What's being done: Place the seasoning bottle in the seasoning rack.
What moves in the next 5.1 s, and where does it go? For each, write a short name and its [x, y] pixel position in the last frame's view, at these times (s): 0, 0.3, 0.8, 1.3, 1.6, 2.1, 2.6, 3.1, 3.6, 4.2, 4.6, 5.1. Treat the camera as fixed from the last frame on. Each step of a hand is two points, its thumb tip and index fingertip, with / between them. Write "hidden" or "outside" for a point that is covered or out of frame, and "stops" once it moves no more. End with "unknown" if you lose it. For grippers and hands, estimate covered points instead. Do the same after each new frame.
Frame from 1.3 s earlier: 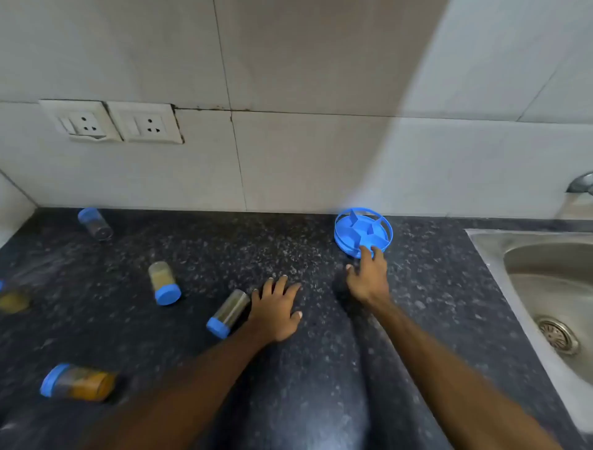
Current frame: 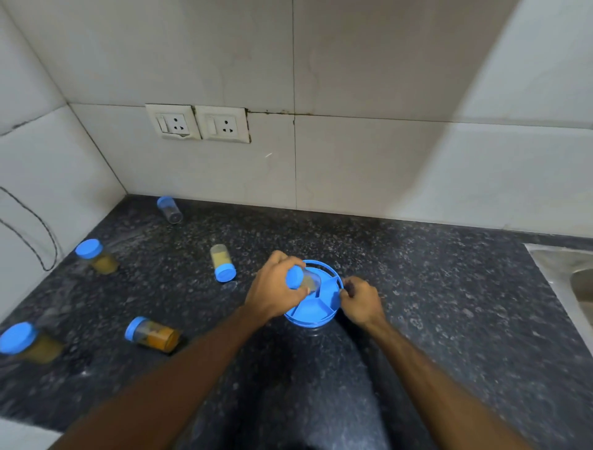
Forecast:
round blue seasoning rack: [315, 295] [310, 296] [280, 279] [264, 278] [261, 277] [255, 282] [234, 305] [223, 337] [223, 340] [203, 340] [141, 331] [123, 321]
blue-capped bottle of brown seasoning: [302, 279] [303, 284] [284, 269] [275, 269] [273, 268] [267, 270] [245, 289] [231, 317] [230, 318] [213, 320] [153, 308] [142, 299]
blue-capped bottle of pale yellow seasoning: [222, 263] [222, 263] [220, 257] [236, 259] [225, 248] [243, 256] [227, 275] [211, 301] [211, 301] [200, 296] [162, 286] [154, 282]
blue-capped bottle of orange seasoning: [153, 334] [153, 334] [153, 334] [153, 334] [153, 334] [153, 334] [156, 338] [151, 340] [175, 333] [179, 329] [120, 300] [114, 284]
blue-capped bottle of olive-brown seasoning: [31, 343] [31, 343] [31, 343] [31, 343] [31, 343] [31, 343] [31, 343] [31, 343] [31, 343] [31, 343] [34, 335] [88, 304]
left hand: [309, 289]/[303, 267] [309, 290]/[301, 253] [232, 275]/[226, 258] [232, 266]/[219, 247] [227, 252]/[214, 234] [236, 263]/[241, 244] [158, 328]/[165, 303] [168, 345]/[154, 318] [189, 343]/[177, 302] [140, 359]/[135, 326] [35, 351]/[13, 324] [66, 313]/[63, 288]
right hand: [343, 295]/[339, 292] [337, 295]/[335, 294] [311, 279]/[315, 286] [290, 292]/[298, 278] [288, 293]/[293, 276] [284, 293]/[290, 274] [262, 315]/[262, 297] [252, 344]/[251, 327] [249, 346]/[252, 330] [236, 349]/[240, 335] [172, 329]/[183, 335] [147, 328]/[161, 319]

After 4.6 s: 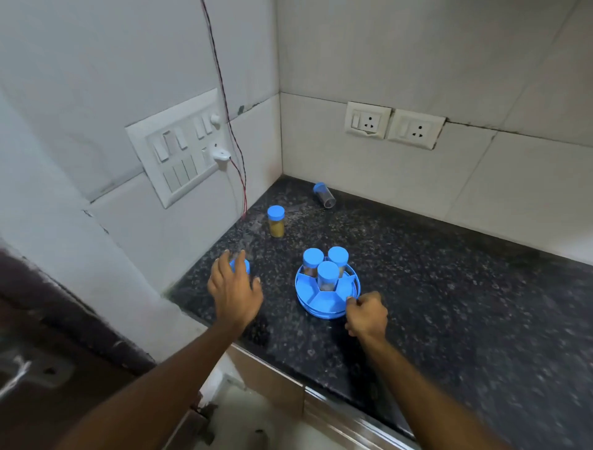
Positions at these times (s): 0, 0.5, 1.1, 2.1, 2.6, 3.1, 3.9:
round blue seasoning rack: [327, 291] [311, 280] [318, 271] [331, 245] [341, 239] [348, 231] [354, 232]
blue-capped bottle of brown seasoning: [327, 276] [314, 265] [320, 258] [334, 231] [344, 226] [352, 219] [360, 221]
blue-capped bottle of pale yellow seasoning: [338, 259] [329, 253] [337, 249] [352, 236] [361, 234] stops
blue-capped bottle of orange seasoning: [312, 261] [300, 244] [311, 234] [343, 210] [355, 206] [367, 207] [374, 213]
blue-capped bottle of olive-brown seasoning: [240, 270] [284, 257] [303, 260] [327, 218] [338, 214] [359, 209] [371, 213]
blue-capped bottle of mustard-colored seasoning: [276, 221] [276, 221] [276, 221] [313, 223] [327, 231] [337, 216] [347, 216]
blue-capped bottle of dark seasoning: [324, 195] [324, 195] [324, 195] [324, 195] [324, 195] [324, 195] [319, 207]
left hand: [256, 283]/[243, 257] [284, 260]/[280, 239] [280, 269]/[282, 234] [318, 223]/[316, 206] [317, 232]/[316, 205] [310, 227]/[330, 214] [313, 212]/[319, 198]
right hand: [349, 297]/[355, 306] [327, 290]/[333, 287] [344, 277]/[356, 269] [352, 248]/[355, 247] [359, 247]/[369, 238] [374, 238]/[370, 242] [373, 243]/[382, 231]

